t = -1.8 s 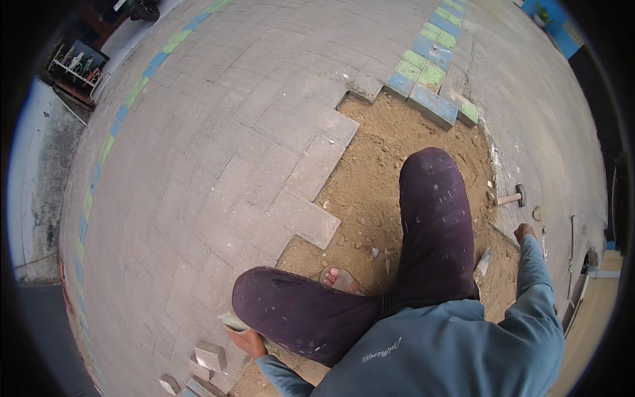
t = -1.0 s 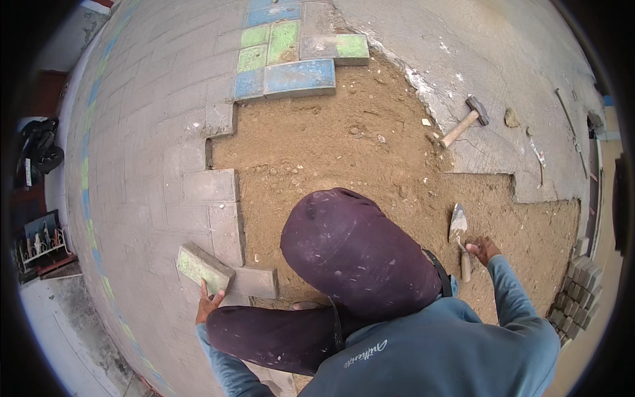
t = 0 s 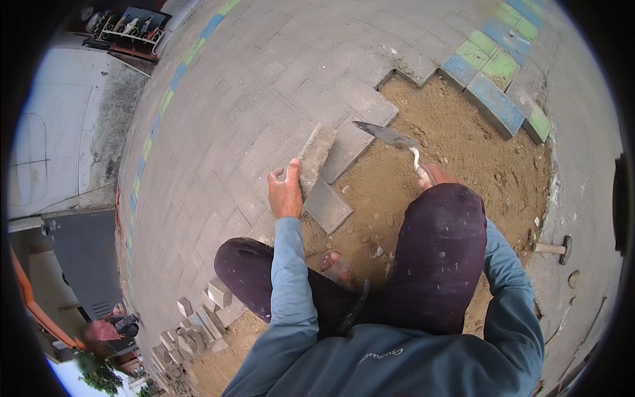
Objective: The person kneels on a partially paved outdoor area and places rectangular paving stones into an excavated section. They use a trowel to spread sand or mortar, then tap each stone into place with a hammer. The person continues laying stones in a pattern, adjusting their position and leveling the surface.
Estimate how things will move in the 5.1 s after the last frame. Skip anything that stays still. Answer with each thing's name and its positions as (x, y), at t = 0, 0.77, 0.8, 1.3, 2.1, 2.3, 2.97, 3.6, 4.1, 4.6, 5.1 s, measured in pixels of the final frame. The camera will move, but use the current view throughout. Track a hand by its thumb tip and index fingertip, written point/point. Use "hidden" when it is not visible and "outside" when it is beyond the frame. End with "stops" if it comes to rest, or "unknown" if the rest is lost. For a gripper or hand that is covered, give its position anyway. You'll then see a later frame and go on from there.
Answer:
green-topped paving stone: (315, 159) (304, 168) (303, 171) (333, 181) (424, 185) (429, 179) (440, 187) (453, 96) (450, 97) stops
pointed metal trowel: (399, 143) (365, 121) (373, 119) (511, 254) (507, 253) (507, 253) (507, 253) (507, 253) (507, 253) (507, 253) hidden
left hand: (294, 163)/(282, 171) (268, 178)/(286, 182) (267, 181)/(284, 185) (350, 210)/(317, 180) (409, 203)/(422, 167) (444, 195)/(456, 169) (333, 165)/(312, 159) (333, 165)/(312, 158) (329, 170)/(308, 164) (344, 160)/(327, 152) (458, 146)/(447, 136)
right hand: (423, 188)/(424, 171) (386, 158)/(389, 144) (392, 160)/(396, 146) (492, 274)/(500, 269) (442, 203)/(442, 178) (456, 199)/(459, 176) (452, 197)/(455, 171) (453, 121)/(462, 86) (443, 117)/(447, 93) (544, 207)/(550, 208) (543, 248)/(546, 252)

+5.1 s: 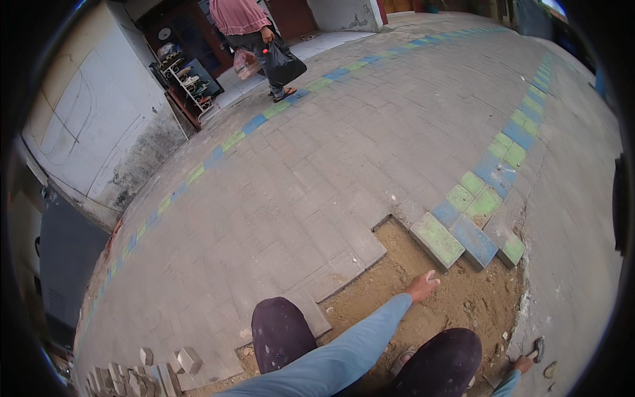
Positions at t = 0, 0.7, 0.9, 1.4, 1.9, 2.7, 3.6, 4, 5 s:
wooden-handled hammer: (534, 353) (477, 235) (463, 224) (433, 209) (438, 220) (429, 232) (433, 268) (428, 225) (429, 214)
left hand: (438, 280)/(432, 270) (446, 252)/(442, 255) (448, 254)/(444, 255) (444, 273)/(437, 261) (454, 276)/(445, 263) (357, 251)/(361, 236) (312, 288)/(312, 270) (314, 286)/(314, 270) (311, 287)/(308, 272)
right hand: (523, 355)/(527, 357) (477, 255)/(484, 255) (463, 239)/(471, 241) (438, 227)/(448, 229) (445, 232)/(456, 233) (434, 251)/(441, 247) (440, 278)/(454, 278) (433, 247)/(438, 252) (433, 229)/(441, 235)

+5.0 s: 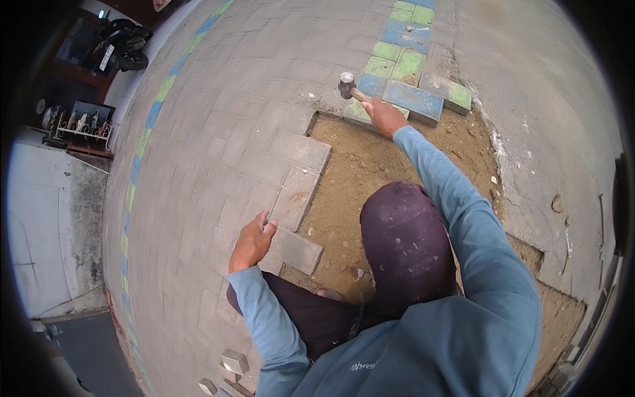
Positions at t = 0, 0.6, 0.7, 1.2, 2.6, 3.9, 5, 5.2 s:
faded blue paving stone: hidden (238, 390) (238, 390) (238, 390) (238, 390) (244, 385) (273, 344) (273, 309)
wooden-handled hammer: (354, 92) (371, 104) (380, 105) (500, 149) hidden hidden (521, 186) (521, 186)
left hand: (275, 222)/(266, 210) (275, 220)/(266, 209) (265, 218)/(257, 206) (228, 249)/(228, 252) (270, 349)/(267, 349) (252, 382)/outside (279, 337)/(267, 338) (265, 305)/(254, 303)
right hand: (367, 107)/(379, 110) (382, 113)/(395, 118) (389, 111)/(400, 120) (501, 167)/(507, 175) (417, 96)/(417, 92) (426, 87)/(432, 87) (415, 174)/(417, 169) (407, 179)/(410, 177)

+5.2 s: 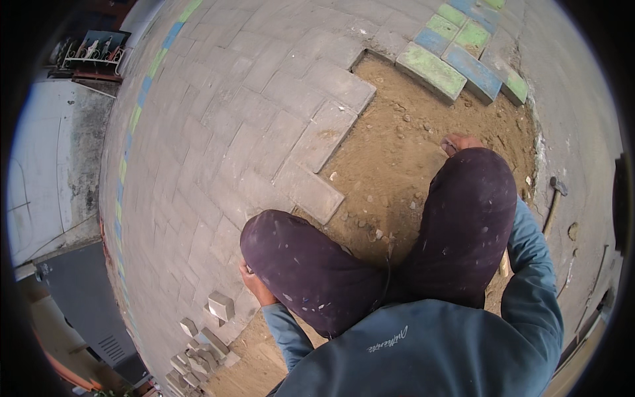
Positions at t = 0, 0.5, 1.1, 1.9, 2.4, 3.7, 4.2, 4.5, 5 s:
faded blue paving stone: (270, 258) (291, 152) (289, 158) (321, 138) (386, 67) (382, 72) stops
wooden-handled hammer: (555, 199) (555, 199) (555, 199) (555, 199) (555, 199) (555, 199) (551, 194) (556, 188) (458, 41)
left hand: (262, 254)/(249, 249) (268, 181)/(251, 176) (274, 191)/(254, 187) (269, 194)/(252, 187) unknown
right hand: (446, 145)/(449, 144) (353, 128)/(354, 114) (284, 181)/(283, 135) (319, 159)/(304, 122) (378, 85)/(375, 51) (395, 103)/(392, 91) (539, 209)/(551, 207) (550, 200)/(556, 206) (456, 68)/(461, 74)

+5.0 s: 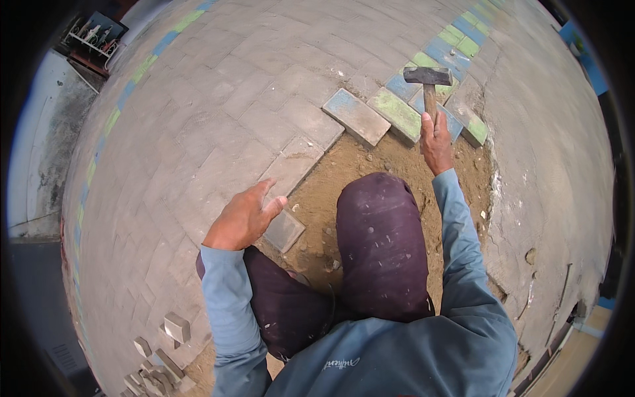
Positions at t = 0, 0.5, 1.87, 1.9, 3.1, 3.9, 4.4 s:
faded blue paving stone: (356, 117) (356, 117) (356, 117) (356, 117) (349, 121) (339, 124) (244, 151)
pointed metal trowel: (458, 261) (458, 261) (458, 261) (458, 261) (458, 261) (454, 253) (454, 276)
wooden-handled hammer: (429, 91) (334, 81) (410, 174) (424, 179) (502, 229) stops
left hand: (284, 198)/(266, 181) (265, 193)/(251, 182) (278, 183)/(266, 172) (278, 184)/(267, 171) (354, 136)/(354, 142) (339, 122)/(334, 125) (254, 155)/(243, 154)
right hand: (424, 115)/(428, 121) (345, 104)/(353, 99) (410, 193)/(409, 198) (418, 197)/(416, 204) (366, 141)/(375, 140) (453, 253)/(461, 244) (452, 301)/(457, 298)

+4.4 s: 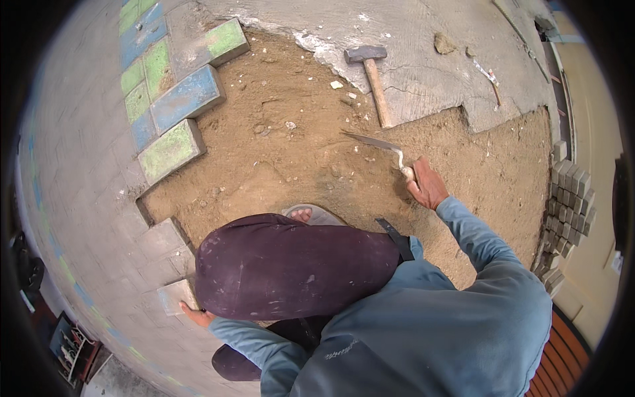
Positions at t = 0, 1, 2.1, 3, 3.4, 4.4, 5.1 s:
faded blue paving stone: (179, 297) (191, 296) (194, 294) (189, 293) (187, 295) (188, 297) (191, 300)
pointed metal trowel: (388, 151) (423, 163) (182, 178) (222, 204) (222, 224) (232, 235) (194, 171)
left hand: (182, 300)/(181, 298) (189, 279)/(189, 304) (192, 278)/(189, 305) (191, 275)/(188, 302) (190, 276)/(187, 302) (188, 276)/(187, 301) (199, 261)/(182, 272)
right hand: (409, 180)/(412, 169) (426, 178)/(431, 184) (202, 185)/(206, 166) (226, 200)/(229, 181) (248, 237)/(244, 216) (245, 235)/(239, 214) (215, 176)/(221, 156)

